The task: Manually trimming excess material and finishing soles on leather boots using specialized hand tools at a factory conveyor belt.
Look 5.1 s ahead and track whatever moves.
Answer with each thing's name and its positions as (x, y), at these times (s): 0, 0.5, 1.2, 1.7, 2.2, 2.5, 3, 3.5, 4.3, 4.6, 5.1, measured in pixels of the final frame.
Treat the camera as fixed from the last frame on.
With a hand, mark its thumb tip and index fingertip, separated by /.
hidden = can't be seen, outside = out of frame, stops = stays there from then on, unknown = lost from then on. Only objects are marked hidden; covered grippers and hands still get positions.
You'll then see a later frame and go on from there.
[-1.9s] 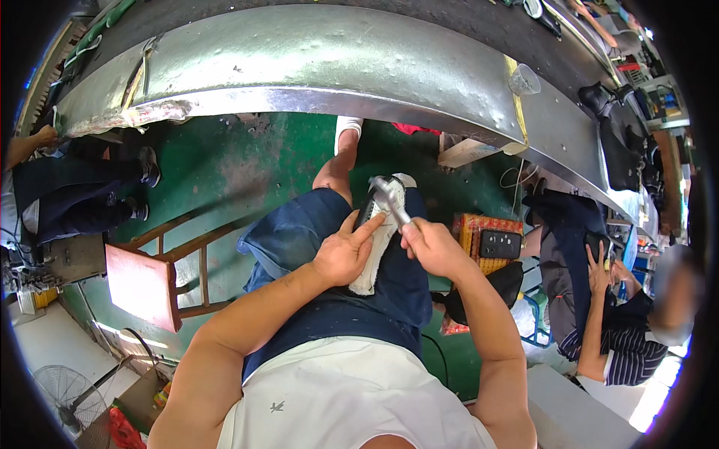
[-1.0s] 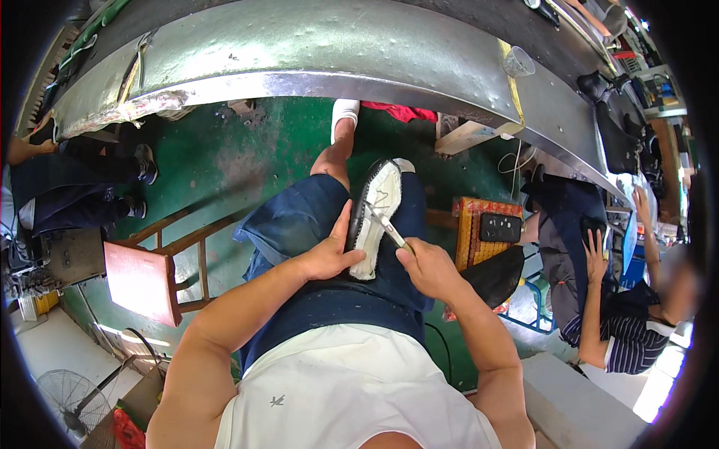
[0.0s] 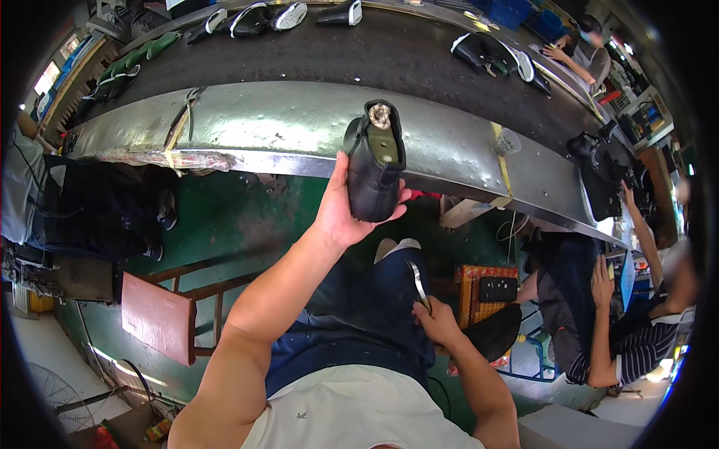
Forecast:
black leather boot on last: (374, 163) (362, 102) (415, 66) (423, 69) stops
black leather boot on last: (340, 13) (340, 13) (340, 13) (340, 13) (351, 14) (327, 21) (293, 62) (289, 112) stops
metal lasting pliers: (421, 288) (459, 187) (450, 143) (454, 159) (454, 173) (442, 159) (432, 137) (402, 184) (342, 181) (334, 189) (333, 194)
left hand: (341, 154)/(393, 167) (369, 138)/(340, 112) (402, 86)/(385, 67) (355, 48)/(347, 26) (347, 27)/(349, 14) (320, 7)/(313, 9) (244, 80)/(270, 72) (245, 116)/(263, 120) (240, 124)/(259, 125) (251, 117)/(268, 123) (251, 132)/(272, 132)
right hand: (416, 305)/(420, 312) (458, 212)/(472, 199) (455, 163)/(470, 147) (456, 175)/(469, 155) (454, 184)/(467, 160) (448, 175)/(460, 155) (438, 157)/(452, 140) (394, 207)/(396, 207) (343, 186)/(323, 192) (328, 204)/(325, 210) (340, 221)/(351, 192)

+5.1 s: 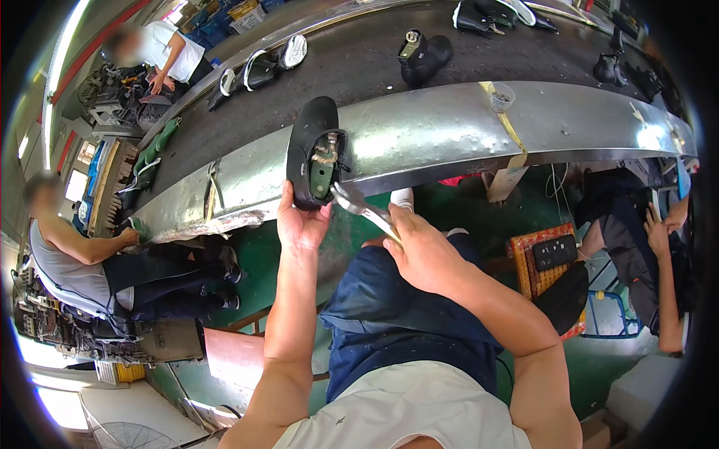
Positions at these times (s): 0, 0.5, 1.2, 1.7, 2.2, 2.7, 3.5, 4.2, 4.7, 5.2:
black leather boot on last: (313, 153) (323, 160) (366, 270) (383, 270) (420, 269) (406, 280) (406, 274) (414, 273) (427, 289) (424, 288)
metal lasting pliers: (373, 217) (377, 217) (452, 298) (435, 269) (462, 291) (438, 272) (442, 266) (454, 256) (474, 283) (447, 296)
left hand: (283, 183)/(303, 176) (287, 200)/(312, 186) (314, 281)/(307, 195) (370, 242)/(368, 217) (432, 265)/(418, 224) (408, 250)/(408, 230) (412, 246)/(411, 228) (418, 261)/(410, 248) (419, 304)/(419, 271) (424, 315)/(404, 282)
right hand: (387, 240)/(390, 209) (378, 252)/(377, 233) (468, 228)/(413, 263) (418, 314)/(435, 277) (448, 300)/(454, 294) (436, 292)/(436, 288) (448, 289)/(454, 290) (435, 274)/(442, 274) (467, 301)/(466, 299) (462, 313)/(458, 288)

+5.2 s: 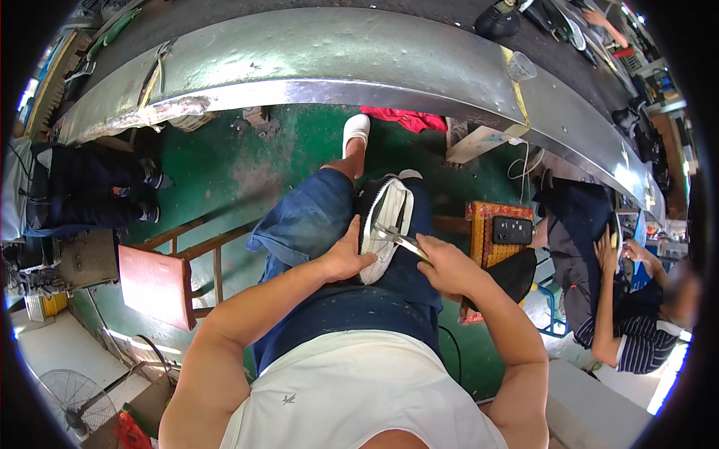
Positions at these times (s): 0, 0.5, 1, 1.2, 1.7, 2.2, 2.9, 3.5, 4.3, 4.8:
metal lasting pliers: (406, 242) (397, 233) (387, 249) (393, 252) (395, 254) (387, 274) (397, 237) (409, 255) (393, 207) (390, 230)
left hand: (373, 258)/(354, 216) (372, 270)/(359, 219) (372, 269)/(357, 216) (372, 273)/(357, 216) (377, 275)/(364, 234) (346, 229)/(358, 225) (358, 233)/(357, 220) (375, 243)/(378, 214) (372, 241)/(379, 214) (377, 243)/(350, 209)
right hand: (420, 266)/(419, 237) (428, 249)/(428, 242) (406, 271)/(408, 263) (417, 268)/(409, 248) (424, 273)/(428, 263) (391, 290)/(396, 276) (410, 258)/(419, 250) (408, 269)/(406, 270) (402, 215)/(409, 231) (399, 239)/(406, 248)

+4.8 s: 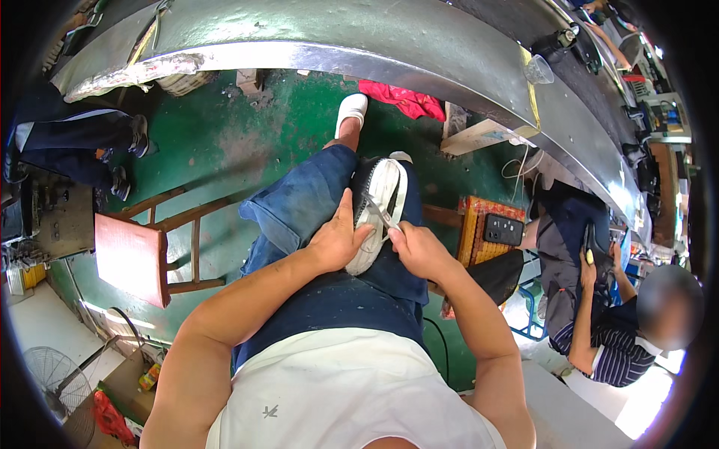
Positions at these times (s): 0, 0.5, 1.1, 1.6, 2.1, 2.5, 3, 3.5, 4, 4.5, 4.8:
black leather boot on last: (377, 213) (376, 214) (357, 212) (361, 201) (366, 198) (365, 200) (361, 201) (358, 202) (366, 202) (373, 194) (374, 196)
metal lasting pliers: (384, 218) (384, 231) (405, 247) (377, 222) (375, 209) (364, 223) (386, 202) (446, 193) (538, 65) (545, 60) (543, 60)
left hand: (369, 230)/(343, 192) (357, 246)/(342, 216) (327, 222)/(329, 189) (335, 196)/(339, 169) (341, 180)/(347, 169) (345, 178)/(341, 171) (341, 187)/(339, 175) (334, 191)/(332, 176) (341, 193)/(340, 179) (350, 193)/(350, 176) (349, 194)/(351, 176)
right hand: (393, 229)/(398, 238) (390, 246)/(394, 257) (398, 271)/(398, 257) (378, 251)/(371, 244) (377, 239)/(376, 234) (369, 249)/(375, 235) (375, 234)/(378, 228) (425, 206)/(420, 202) (532, 73)/(542, 81) stops

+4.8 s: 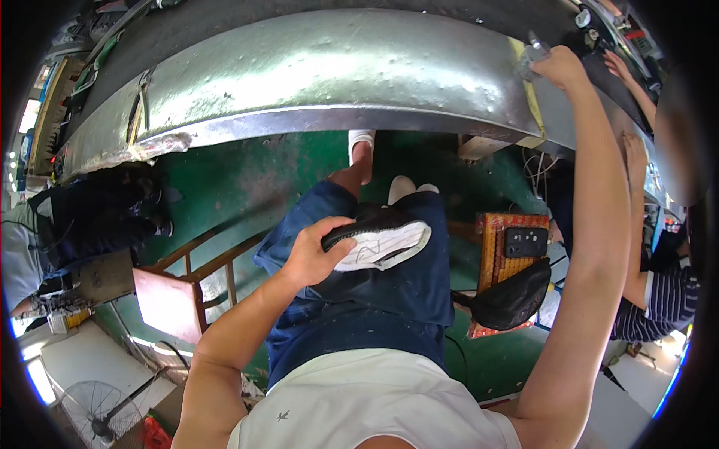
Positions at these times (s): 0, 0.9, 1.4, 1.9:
metal lasting pliers: (537, 47) (553, 50) (408, 216) (370, 230)
right hand: (530, 62)/(544, 67) (539, 52)/(548, 64) (393, 215)/(399, 216) (373, 243)/(376, 225)

